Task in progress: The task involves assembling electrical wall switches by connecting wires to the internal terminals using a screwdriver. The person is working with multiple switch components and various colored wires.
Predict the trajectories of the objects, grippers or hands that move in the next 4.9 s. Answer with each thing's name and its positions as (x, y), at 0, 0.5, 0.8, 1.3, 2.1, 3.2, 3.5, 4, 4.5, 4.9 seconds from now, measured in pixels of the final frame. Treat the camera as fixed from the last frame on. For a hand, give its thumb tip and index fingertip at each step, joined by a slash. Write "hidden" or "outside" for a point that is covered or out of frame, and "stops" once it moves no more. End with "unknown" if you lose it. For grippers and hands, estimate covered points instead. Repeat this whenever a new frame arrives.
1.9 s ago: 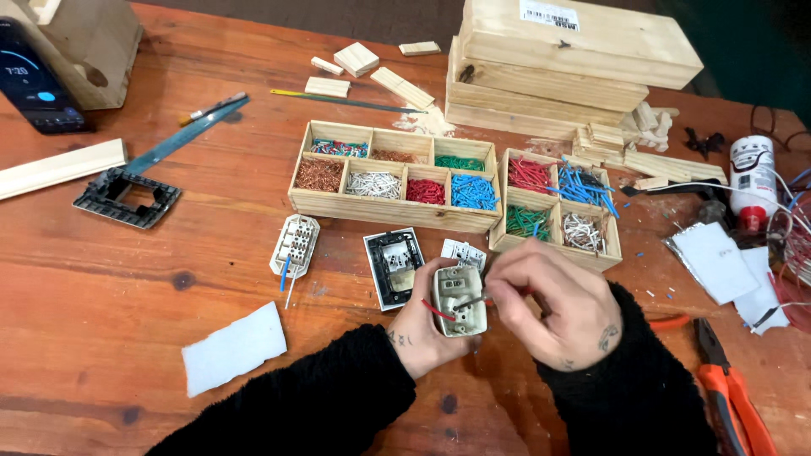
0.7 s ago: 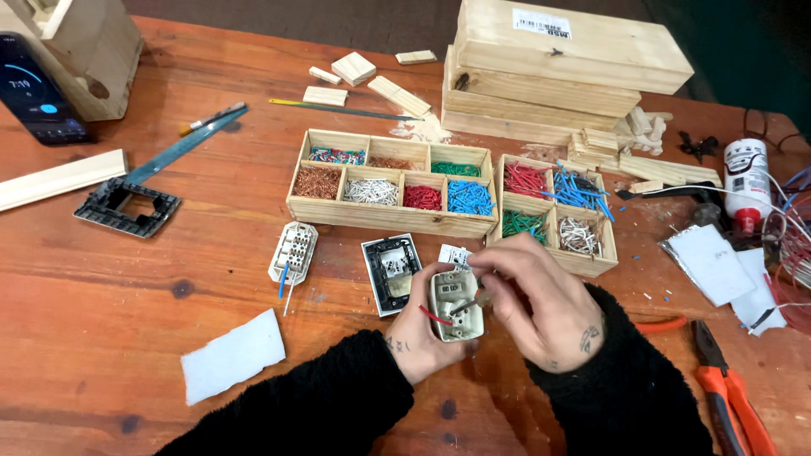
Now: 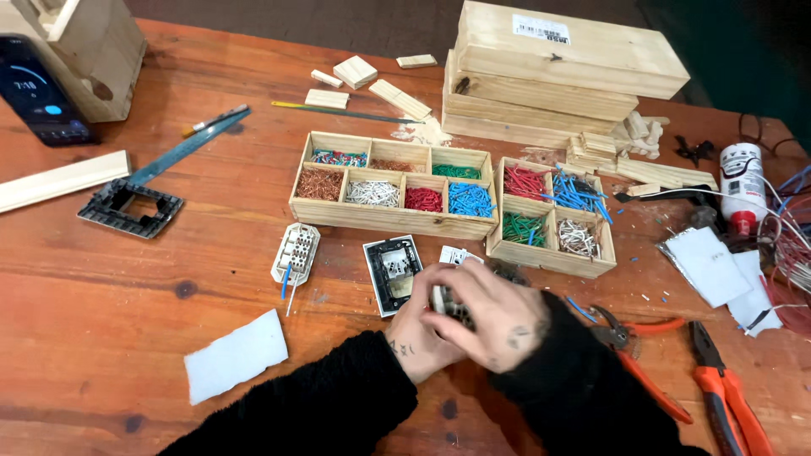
cream plastic socket housing: (446, 303) (439, 282) (444, 285) (447, 290) (354, 257) (343, 253) stops
white switch module with blue and white wires: (295, 255) (295, 255) (295, 255) (295, 255) (295, 255) (295, 241) (314, 233) (418, 321) (441, 348) (442, 299)
orange-handled screwdriver: (534, 240) (566, 209) (580, 195) (619, 200) hidden (471, 327) (498, 329) (468, 318) (488, 331) (536, 267)
short red wire: (484, 264) (526, 219) (549, 195) hidden hidden hidden hidden hidden hidden hidden
left hand: (475, 345)/(448, 268) (474, 310)/(430, 245) (473, 319)/(431, 252) (466, 326)/(440, 251) (361, 293)/(341, 239) (304, 267)/(277, 244) (319, 256)/(292, 224) (402, 343)/(422, 289) (441, 348)/(455, 326) (464, 324)/(457, 263)
right hand: (432, 320)/(434, 279) (463, 292)/(460, 284) (561, 183)/(563, 179) (593, 198)/(588, 171) (472, 366)/(437, 360) (456, 335)/(455, 309) (492, 310)/(481, 296) (438, 325)/(431, 301) (456, 346)/(439, 308) (555, 245)/(556, 240)

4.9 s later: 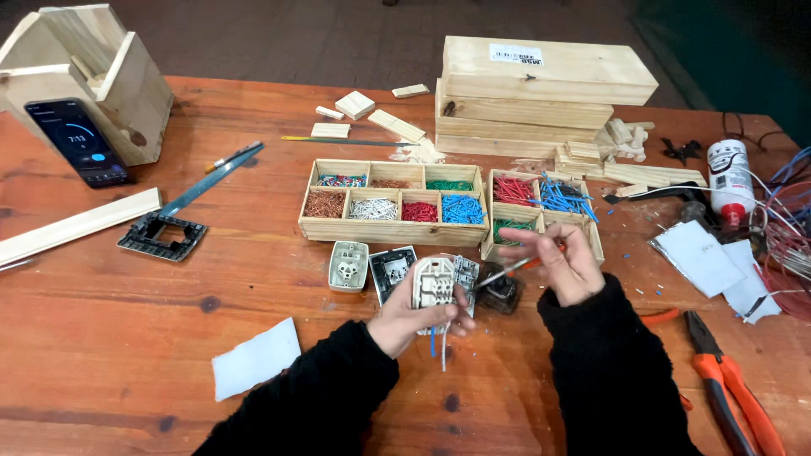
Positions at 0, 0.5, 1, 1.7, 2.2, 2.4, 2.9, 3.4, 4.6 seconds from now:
white switch module with blue and white wires: (433, 294) (431, 309) (436, 315) (435, 320) (437, 322) (436, 321) (434, 317) stops
orange-handled screwdriver: (522, 263) (512, 296) (506, 302) (470, 298) (470, 291) (469, 291) (467, 291) hidden (473, 290)
left hand: (457, 317)/(449, 265) (435, 279)/(455, 293) (440, 282)/(462, 297) (438, 283)/(459, 291) (434, 276)/(462, 299) (421, 271)/(460, 298) stops
right hand: (537, 242)/(539, 238) (548, 299)/(552, 292) (528, 309)/(528, 302) (478, 291)/(454, 294) (466, 277)/(455, 264) (473, 284)/(459, 277) (473, 284)/(457, 276) (451, 309)/(451, 300) (477, 289)/(460, 272)

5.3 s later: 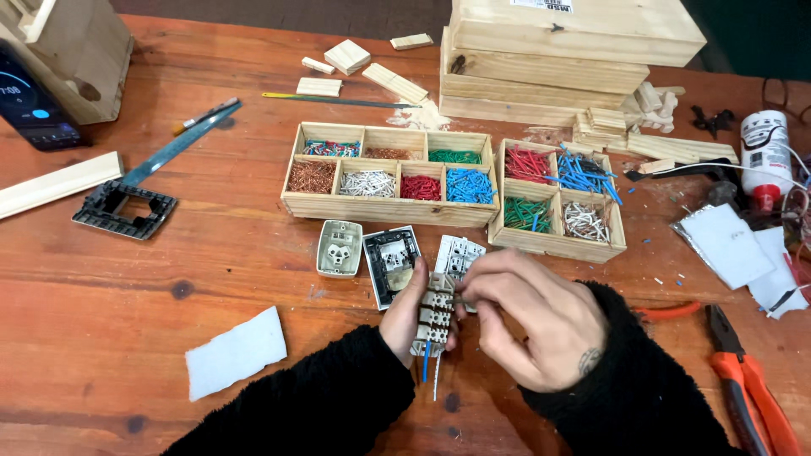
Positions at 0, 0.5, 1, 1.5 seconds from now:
left hand: (419, 257)/(466, 288) (422, 259)/(461, 308) (423, 261)/(463, 303) (418, 260)/(464, 289)
right hand: (494, 299)/(471, 288) (476, 301)/(455, 280) (469, 313)/(468, 300) (503, 302)/(480, 289)

